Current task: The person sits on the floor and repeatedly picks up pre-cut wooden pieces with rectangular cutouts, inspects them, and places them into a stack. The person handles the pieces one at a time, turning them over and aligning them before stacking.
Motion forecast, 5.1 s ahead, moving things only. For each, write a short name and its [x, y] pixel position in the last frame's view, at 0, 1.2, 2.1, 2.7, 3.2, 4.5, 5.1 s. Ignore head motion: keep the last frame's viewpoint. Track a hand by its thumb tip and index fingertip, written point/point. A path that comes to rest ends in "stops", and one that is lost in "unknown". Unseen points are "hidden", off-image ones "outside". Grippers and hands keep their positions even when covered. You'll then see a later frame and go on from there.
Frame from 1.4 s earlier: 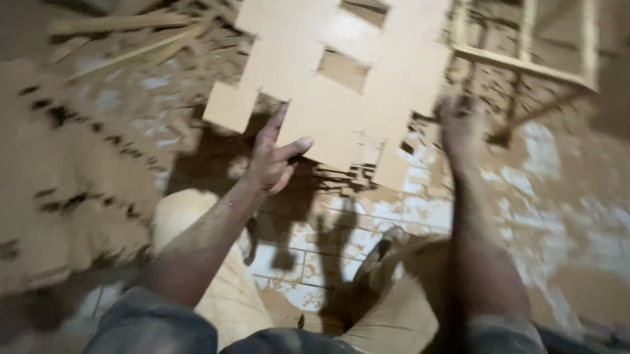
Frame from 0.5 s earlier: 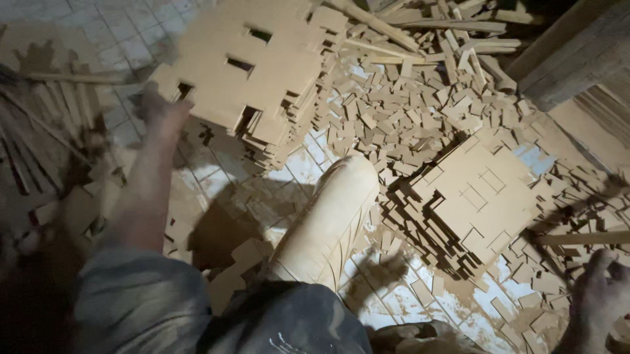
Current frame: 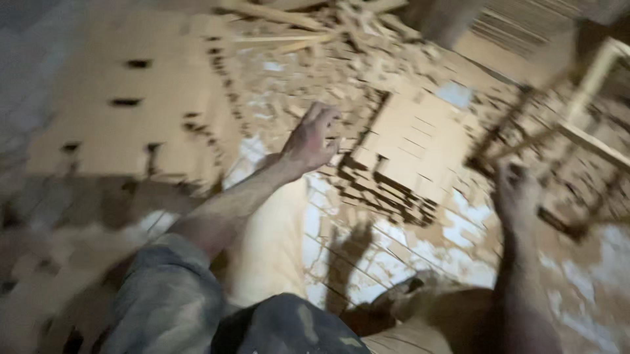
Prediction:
notched wooden panel with cutouts: [416, 140] [416, 140] [426, 146] [435, 130] [421, 146] [448, 123] [475, 185]
left hand: [338, 141]/[336, 116] [404, 166]/[385, 165] [404, 180]/[386, 182] [415, 153]/[417, 154] [403, 162]/[404, 157] [420, 190]/[421, 174] [418, 215]/[427, 199]
right hand: [501, 163]/[508, 167] [518, 199]/[543, 197] [508, 195]/[532, 194] [507, 193]/[526, 193] [498, 178]/[511, 177] [517, 134]/[494, 151] [592, 150]/[578, 152]

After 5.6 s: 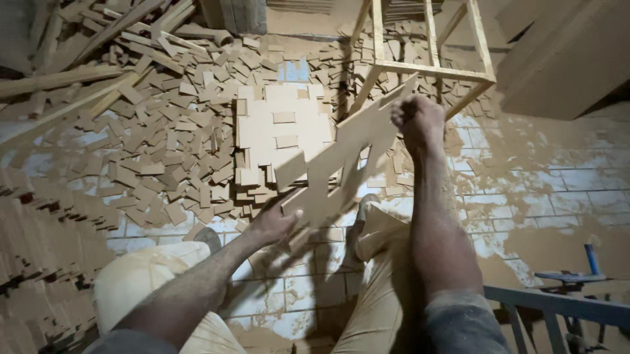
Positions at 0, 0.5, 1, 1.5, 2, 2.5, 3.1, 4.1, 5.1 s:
notched wooden panel with cutouts: [345, 165] [347, 165] [332, 157] [186, 103] outside outside stops
notched wooden panel with cutouts: [285, 130] [285, 130] [285, 130] [285, 130] [285, 130] [285, 130] [285, 130] [290, 105] [263, 70]
small rectangular wooden offcut: hidden [411, 96] [439, 72] hidden hidden hidden hidden hidden hidden
left hand: [299, 213]/[302, 188] [303, 212]/[301, 192] [299, 209]/[294, 184] [149, 196]/[139, 178] outside [78, 262]/[52, 258] [293, 189]/[282, 192] [281, 118]/[277, 120] [271, 145]/[270, 135]
right hand: [415, 93]/[405, 102] [420, 89]/[408, 93] [449, 77]/[428, 83] [405, 88]/[400, 90] [378, 97]/[374, 105] [364, 115]/[367, 119] [360, 134]/[368, 131] [368, 134]/[376, 133] [353, 113]/[362, 119]

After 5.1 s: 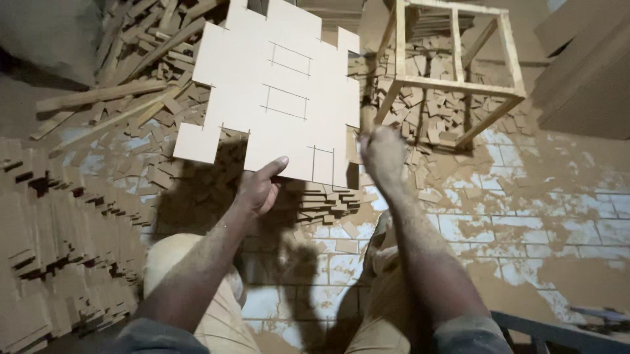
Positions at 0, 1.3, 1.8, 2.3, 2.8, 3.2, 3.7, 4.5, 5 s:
notched wooden panel with cutouts: [281, 88] [308, 109] [333, 118] [300, 96] outside outside outside stops
notched wooden panel with cutouts: [304, 163] [304, 163] [304, 163] [304, 163] [304, 163] [304, 163] [304, 163] [305, 147] [307, 134]
left hand: [285, 158]/[285, 148] [302, 196]/[302, 190] [309, 207]/[308, 191] [271, 176]/[276, 176] outside outside [259, 228]/[251, 216] [301, 190]/[283, 192] [305, 155]/[295, 155]
right hand: [366, 129]/[375, 136] [313, 137]/[339, 97] [336, 142]/[374, 91] [408, 104]/[419, 100] [390, 121]/[394, 118] [369, 128]/[378, 123] [352, 146]/[361, 142] [377, 154]/[390, 148] [373, 151]/[384, 145]

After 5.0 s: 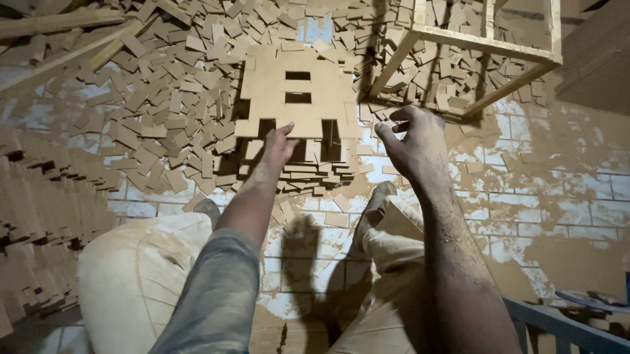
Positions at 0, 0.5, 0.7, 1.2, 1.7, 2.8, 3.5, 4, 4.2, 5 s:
notched wooden panel with cutouts: [297, 92] outside outside [259, 28] [374, 111] [307, 96] outside outside stops
small rectangular wooden offcut: hidden [389, 53] [396, 54] [451, 46] hidden hidden hidden hidden hidden hidden
left hand: [295, 118]/[282, 117] [273, 85]/[264, 50] [251, 98]/[254, 72] [260, 146]/[254, 117] [304, 217]/[305, 181] [258, 190]/[247, 158] outside outside [149, 223]/[136, 205] [291, 155]/[282, 160]
right hand: [381, 125]/[395, 118] [386, 88]/[399, 87] [383, 67]/[370, 85] [415, 67]/[457, 48] [372, 78]/[449, 19] [464, 62]/[479, 52] [395, 92]/[403, 90] [385, 94]/[393, 81] [366, 101]/[375, 86] [380, 128]/[400, 113]

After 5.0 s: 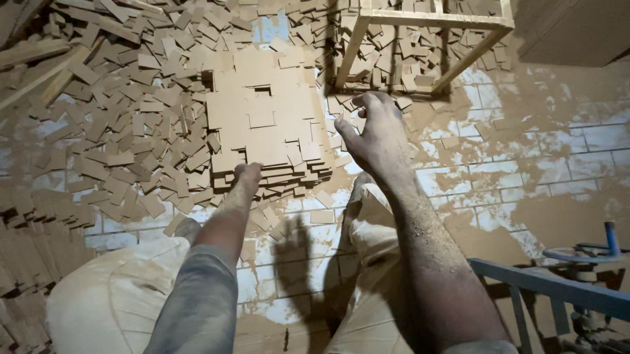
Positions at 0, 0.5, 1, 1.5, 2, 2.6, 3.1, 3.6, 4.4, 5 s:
notched wooden panel with cutouts: [263, 110] [252, 82] outside [194, 21] [267, 64] [254, 60] outside outside stops
notched wooden panel with cutouts: hidden [253, 136] [253, 136] [253, 136] [253, 136] [253, 136] [253, 136] [253, 136] [253, 136] [256, 105]
left hand: [265, 161]/[257, 167] [257, 101]/[257, 96] [180, 104]/[184, 93] [207, 159]/[216, 144] [250, 185]/[247, 163] [205, 167]/[202, 143] outside outside [264, 181]/[259, 183] [254, 134]/[252, 144]
right hand: [339, 123]/[357, 105] [335, 116]/[352, 97] [313, 76]/[314, 59] [243, 116]/[274, 70] [225, 140]/[249, 79] [302, 76]/[309, 64] [340, 59]/[337, 68] [305, 81]/[315, 82] [299, 119]/[312, 111] [323, 118]/[337, 111]

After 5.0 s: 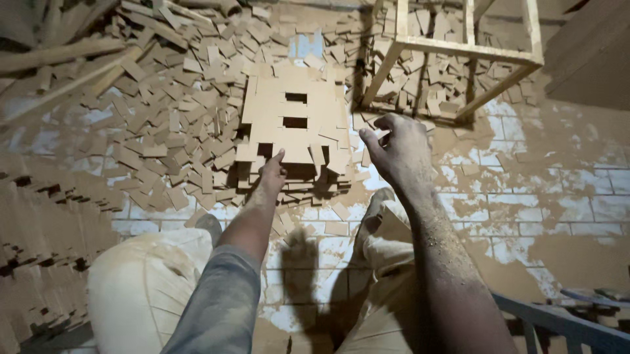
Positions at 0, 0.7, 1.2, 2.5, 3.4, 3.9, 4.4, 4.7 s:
notched wooden panel with cutouts: [295, 113] [267, 6] [226, 30] [360, 142] [299, 139] outside outside outside
left hand: [286, 142]/[282, 150] [252, 86]/[244, 70] [234, 117]/[230, 101] [304, 205]/[302, 182] [285, 185]/[277, 163] outside outside outside
right hand: [363, 131]/[377, 126] [369, 107]/[378, 107] [338, 109]/[333, 107] [461, 73]/[441, 75] [385, 82]/[376, 91] [390, 75]/[387, 84] [349, 101]/[354, 101] [347, 111]/[356, 109]

